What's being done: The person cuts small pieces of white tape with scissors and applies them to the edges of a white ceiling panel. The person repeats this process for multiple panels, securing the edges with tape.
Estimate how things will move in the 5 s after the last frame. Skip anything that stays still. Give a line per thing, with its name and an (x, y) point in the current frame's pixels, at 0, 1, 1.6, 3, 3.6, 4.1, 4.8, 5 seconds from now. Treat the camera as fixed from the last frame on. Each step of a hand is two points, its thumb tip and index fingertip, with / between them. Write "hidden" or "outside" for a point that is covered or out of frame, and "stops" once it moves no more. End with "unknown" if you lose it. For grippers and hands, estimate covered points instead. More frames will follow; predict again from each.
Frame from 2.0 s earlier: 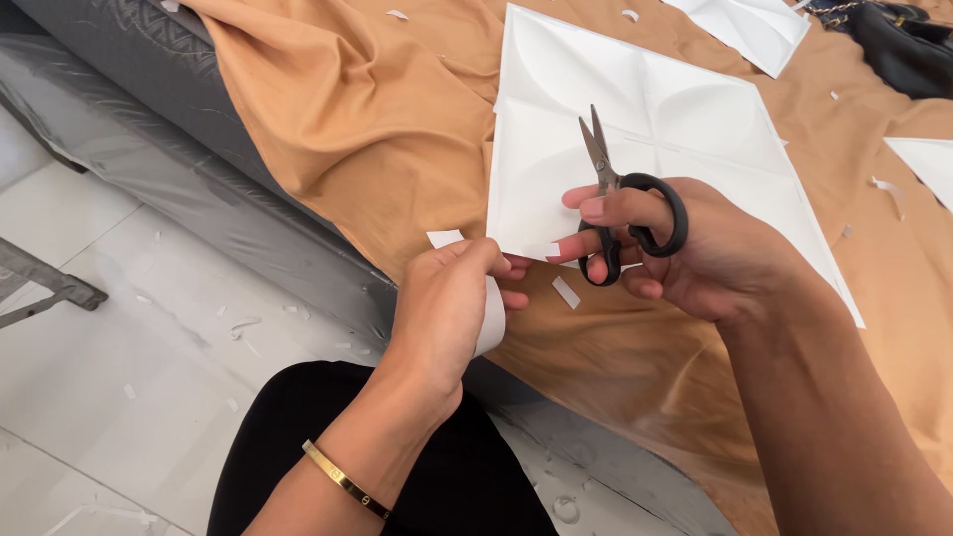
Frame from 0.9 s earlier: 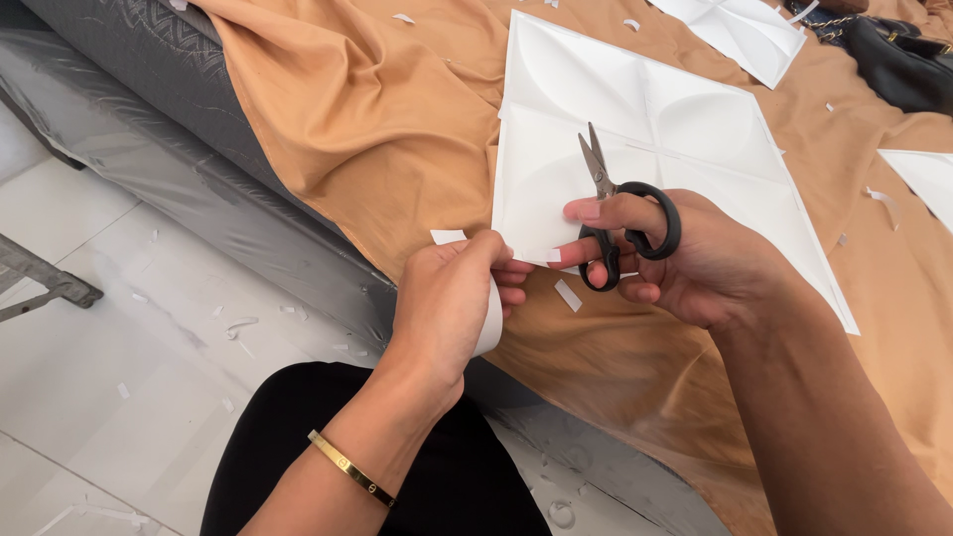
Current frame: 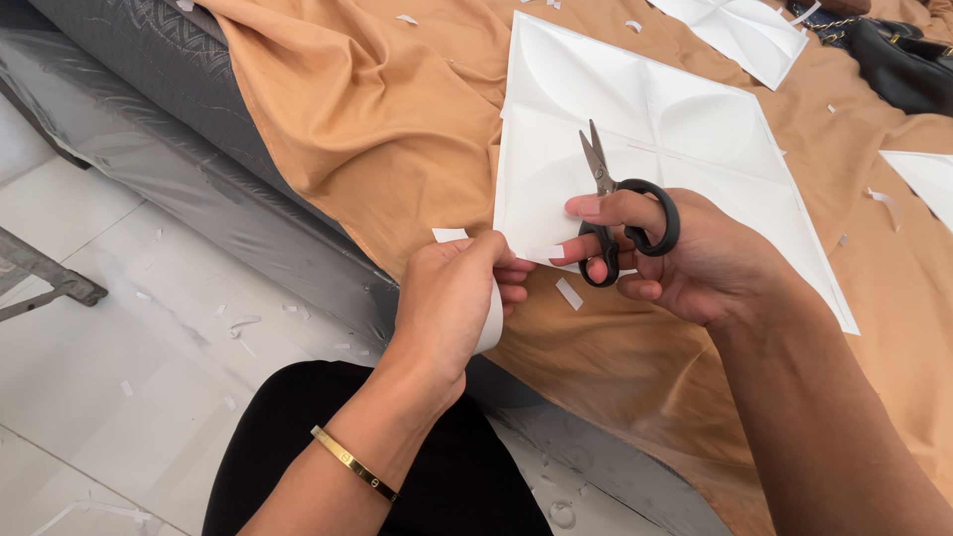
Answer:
black-handled scissors: (612, 207) (612, 210) (603, 246) (544, 318) (554, 314) (554, 318) (613, 311) (650, 293)
roll of white tape: (474, 305) (454, 277) (454, 276) (454, 282) (451, 282) (459, 285) (461, 290) (485, 308)
left hand: (504, 248)/(527, 271) (533, 248)/(517, 283) (533, 248)/(516, 282) (528, 243)/(514, 270) (513, 237)/(529, 275) (536, 260)/(540, 285) (542, 261)/(539, 279) (528, 242)/(539, 274)
right hand: (578, 202)/(585, 228) (585, 194)/(586, 233) (572, 277)/(633, 202) (542, 380)/(648, 219) (553, 365)/(635, 216) (554, 370)/(624, 212) (562, 347)/(651, 239) (601, 331)/(644, 252)

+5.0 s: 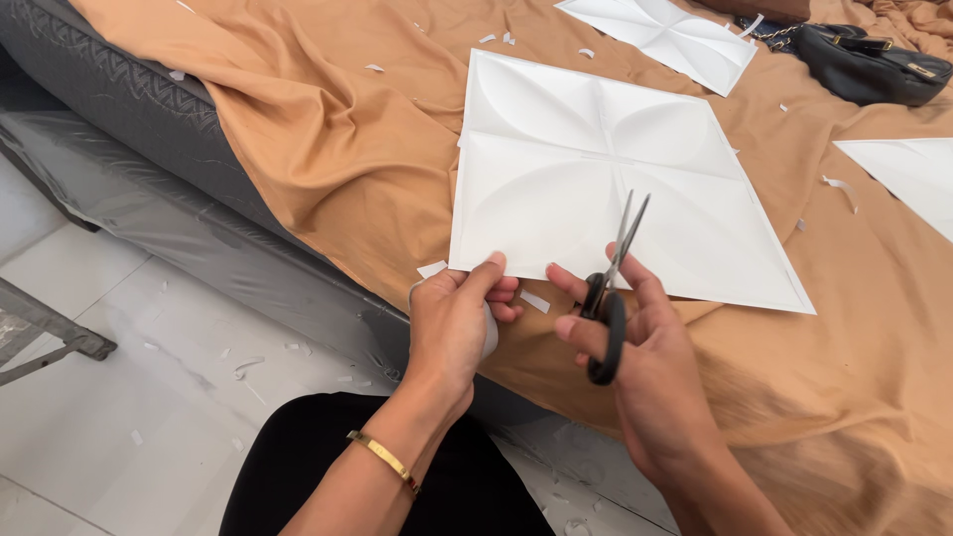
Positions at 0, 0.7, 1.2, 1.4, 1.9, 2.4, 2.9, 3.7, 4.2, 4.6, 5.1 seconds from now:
black-handled scissors: (609, 289) (634, 278) (595, 282) (584, 284) (596, 275) (627, 254) (617, 260) (512, 200) (549, 192) (520, 207) (556, 195)
roll of white tape: (463, 317) (386, 302) (329, 263) (294, 255) (328, 282) (332, 286) (323, 275) (374, 297) (354, 286) (395, 300) (379, 276)
left hand: (495, 253)/(511, 282) (459, 294)/(462, 303) (492, 295)/(470, 283) (473, 276)/(455, 272) (460, 243)/(457, 247) (462, 234)/(435, 251) (383, 229)/(411, 258) (475, 348)/(448, 340) (486, 344)/(441, 332) (496, 356)/(457, 326) (483, 349)/(450, 295)
right hand: (564, 326)/(604, 252) (617, 305)/(587, 254) (545, 335)/(581, 223) (545, 345)/(555, 235) (594, 282)/(525, 260) (606, 267)/(574, 246) (592, 281)/(563, 233) (465, 260)/(481, 162) (499, 241)/(520, 166) (469, 263)/(493, 171) (505, 240)/(528, 172)

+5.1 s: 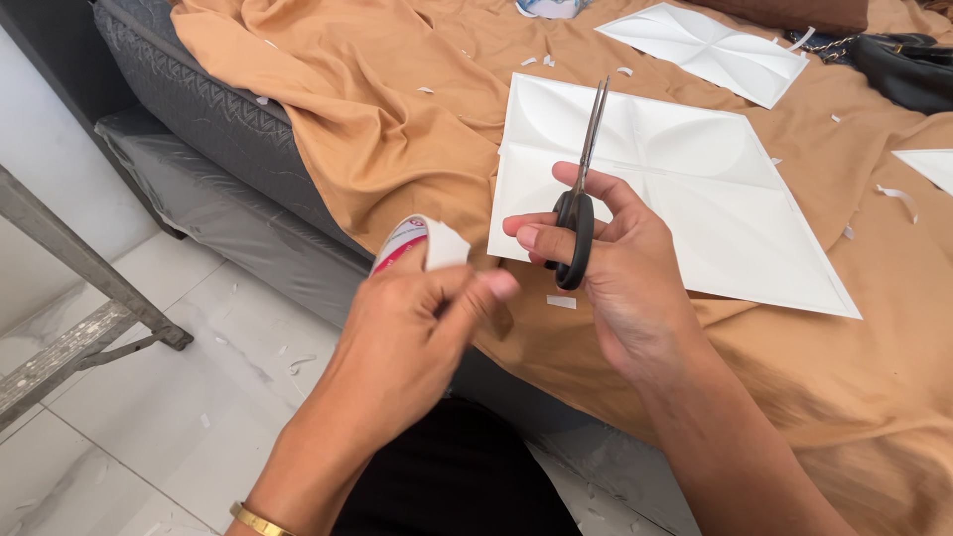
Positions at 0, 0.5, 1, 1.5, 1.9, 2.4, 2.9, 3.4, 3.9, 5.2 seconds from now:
black-handled scissors: (579, 194) (560, 167) (501, 166) (540, 162) (599, 172) (593, 257) (591, 260) (590, 260) (572, 281) (566, 272)
roll of white tape: (417, 261) (346, 200) (399, 246) (432, 278) (450, 253) (477, 257) (492, 255) (494, 259) (475, 275) (426, 128)
small piece of white tape: hidden hidden hidden hidden hidden hidden hidden hidden (520, 200) (538, 220)
left hand: (507, 329)/(479, 280) (471, 258)/(425, 284) (462, 314)/(431, 277) (468, 272)/(419, 220) (488, 251)/(450, 199) (515, 241)/(484, 188) (530, 242)/(499, 191) (534, 246)/(503, 192) (509, 261)/(489, 213) (527, 216)/(523, 199)
right hand: (529, 232)/(555, 175) (510, 204)/(541, 144) (453, 218)/(489, 129) (492, 208)/(535, 138) (546, 184)/(598, 154) (556, 279)/(560, 279) (553, 277)/(558, 284) (557, 279)/(556, 282) (534, 308)/(543, 303) (534, 312)/(585, 279)

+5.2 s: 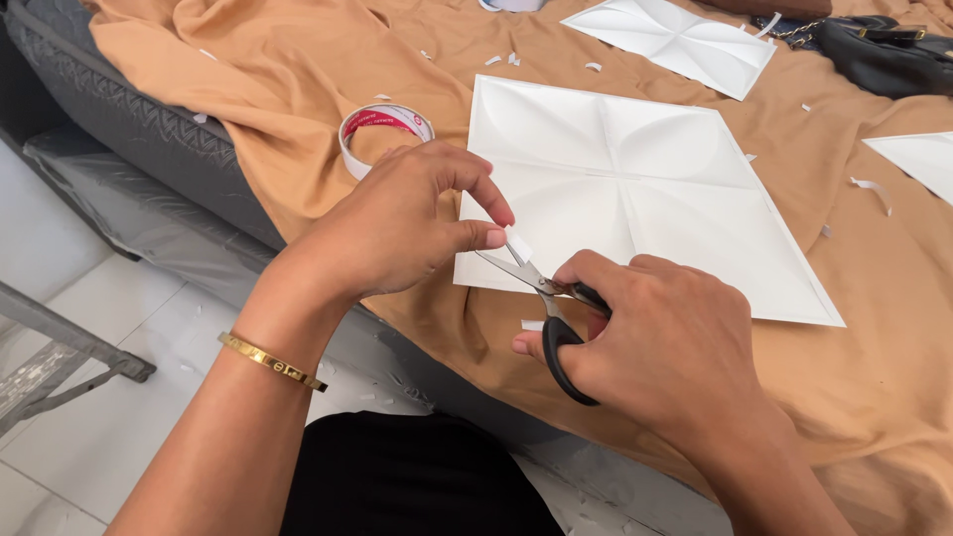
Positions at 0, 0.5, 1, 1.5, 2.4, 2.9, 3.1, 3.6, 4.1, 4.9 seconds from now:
black-handled scissors: (551, 298) (557, 317) (664, 298) (656, 326) (682, 329) (711, 267) (705, 259) (687, 235) (691, 226) (657, 228)
small piece of white tape: (517, 244) (508, 250) (545, 234) (563, 354) (593, 355) (616, 291) (615, 282) (598, 262) (600, 255) (578, 279)
left hand: (504, 241)/(499, 222) (518, 244)/(509, 230) (525, 238)/(523, 232) (547, 359)/(526, 352) (502, 338)/(501, 336) (496, 310)/(503, 324) (518, 326)/(522, 342) (484, 318)/(492, 345) (490, 314)/(494, 347) (547, 302)/(563, 305)
right hand: (519, 345)/(571, 302) (513, 363)/(573, 333) (595, 316)/(617, 274) (594, 360)/(614, 303) (623, 359)/(644, 311) (663, 286)/(664, 259) (663, 273)/(660, 252) (660, 249)/(645, 230) (670, 234)/(646, 225) (650, 238)/(612, 242)

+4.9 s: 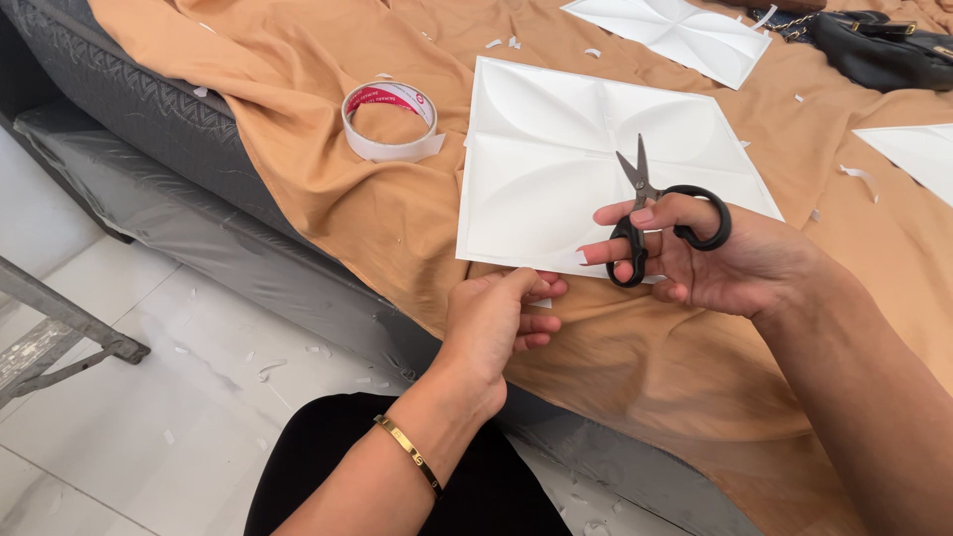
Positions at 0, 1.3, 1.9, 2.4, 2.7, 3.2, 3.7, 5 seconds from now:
black-handled scissors: (648, 208) (639, 214) (638, 215) (627, 282) (631, 297) (639, 279) (627, 284) (690, 255)
left hand: (540, 278)/(555, 283) (542, 263)/(555, 276) (562, 267)/(558, 272) (565, 269)/(564, 282) (566, 276)/(563, 293) (559, 262)/(559, 282) (568, 270)/(578, 292) (546, 270)/(546, 329)
right hand: (641, 217)/(604, 223) (619, 219)/(597, 230) (616, 232)/(600, 237) (596, 322)/(615, 247) (585, 336)/(683, 265) (599, 310)/(668, 214) (600, 329)/(656, 215) (647, 279)/(693, 216)

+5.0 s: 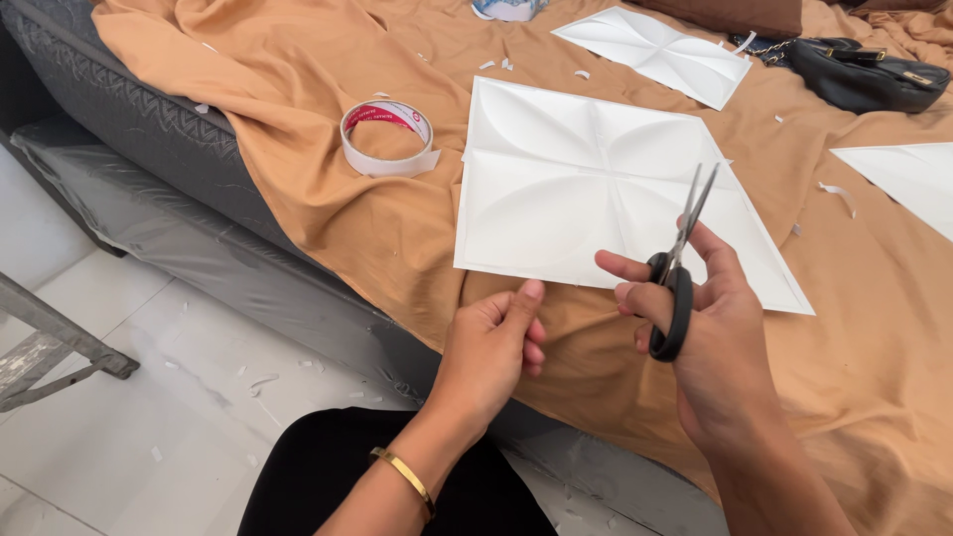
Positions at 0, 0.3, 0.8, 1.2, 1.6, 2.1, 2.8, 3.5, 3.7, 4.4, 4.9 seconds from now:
black-handled scissors: (675, 265) (673, 263) (683, 280) (599, 352) (637, 343) (724, 322) (632, 370) (546, 341) (599, 225) (557, 198) (606, 221)
roll of white tape: (386, 137) (386, 137) (386, 137) (386, 137) (386, 137) (386, 137) (386, 137) (390, 130) (380, 172) (439, 299) (454, 305)
left hand: (538, 279)/(539, 337) (560, 306)/(551, 308) (542, 268)/(544, 305) (499, 254)/(508, 274) (501, 259)/(505, 273) (458, 222)/(476, 250) (479, 228)/(465, 215) (413, 142)/(390, 128) (385, 157)/(385, 155) (459, 283)/(442, 229) (465, 272)/(464, 236)
right hand: (635, 288)/(677, 228) (627, 282)/(676, 218) (637, 292)/(672, 243) (567, 346)/(571, 359) (640, 310)/(607, 339) (722, 293)/(679, 309) (598, 384)/(579, 365) (511, 360)/(497, 331) (532, 255)/(556, 215) (500, 234)/(529, 182) (562, 216)/(565, 209)

